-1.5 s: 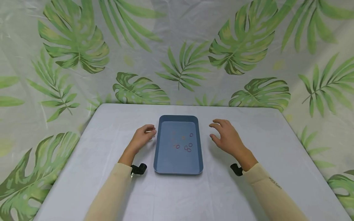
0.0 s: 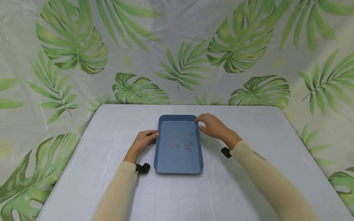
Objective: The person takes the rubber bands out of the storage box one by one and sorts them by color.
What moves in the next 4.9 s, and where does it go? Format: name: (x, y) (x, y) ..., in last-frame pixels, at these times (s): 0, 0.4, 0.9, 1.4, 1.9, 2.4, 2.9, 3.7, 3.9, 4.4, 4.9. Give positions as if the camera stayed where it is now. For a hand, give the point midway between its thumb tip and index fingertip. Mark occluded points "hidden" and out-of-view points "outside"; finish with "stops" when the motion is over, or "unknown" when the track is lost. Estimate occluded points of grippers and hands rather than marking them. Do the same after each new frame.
red rubber band: (191, 134) (191, 134) hidden hidden hidden hidden (195, 120) (213, 123) (216, 125) (217, 128) (218, 129)
right hand: (198, 125) (193, 128) (192, 131) (192, 132) (192, 132) (192, 128) (197, 119) (214, 122) (218, 123) (220, 126) (221, 128)

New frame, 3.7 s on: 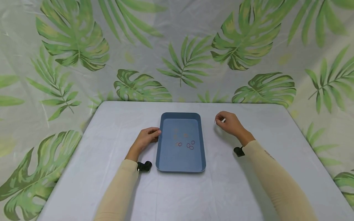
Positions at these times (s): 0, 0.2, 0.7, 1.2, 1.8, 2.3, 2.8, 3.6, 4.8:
red rubber band: (216, 121) (219, 123) (220, 126) stops
right hand: (217, 120) (221, 122) (223, 125) (224, 126) (224, 126) (223, 125) (213, 123) (192, 127) (189, 133)

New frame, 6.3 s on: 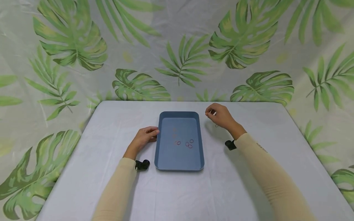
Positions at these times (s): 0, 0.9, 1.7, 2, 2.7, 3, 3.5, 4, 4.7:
orange rubber band: (206, 115) (224, 123) (219, 133) stops
right hand: (208, 114) (226, 123) (222, 132) (222, 133) (219, 130) (211, 123) (189, 118) (178, 119) (177, 126)

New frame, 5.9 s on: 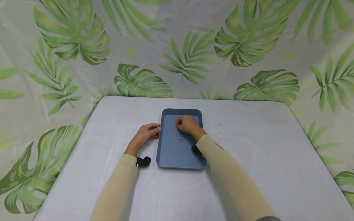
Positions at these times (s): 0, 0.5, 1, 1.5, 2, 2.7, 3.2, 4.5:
orange rubber band: (176, 126) (177, 126) (177, 125) (177, 121) (188, 122) (220, 114) (233, 119) (227, 132)
right hand: (179, 126) (179, 126) (179, 124) (179, 120) (190, 121) (222, 113) (234, 118) (229, 131)

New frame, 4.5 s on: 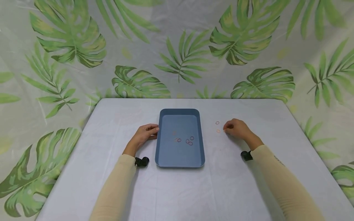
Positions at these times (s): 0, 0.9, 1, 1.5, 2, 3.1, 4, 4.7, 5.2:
red rubber band: (191, 138) (191, 138) (191, 138) (191, 138) (191, 138) (191, 137) (186, 126) (199, 121) (228, 122)
right hand: (226, 130) (218, 123) (215, 123) (203, 130) (194, 131) (192, 136) (187, 125) (200, 120) (229, 122)

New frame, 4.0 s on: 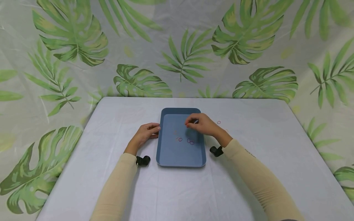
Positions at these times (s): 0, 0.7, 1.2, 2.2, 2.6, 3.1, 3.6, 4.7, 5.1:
red rubber band: (187, 125) (201, 121) (230, 122) (235, 126) (230, 121) (226, 120) (225, 122) hidden hidden
right hand: (189, 124) (202, 120) (230, 122) (237, 126) (232, 121) (229, 121) (228, 121) (223, 117) (209, 118)

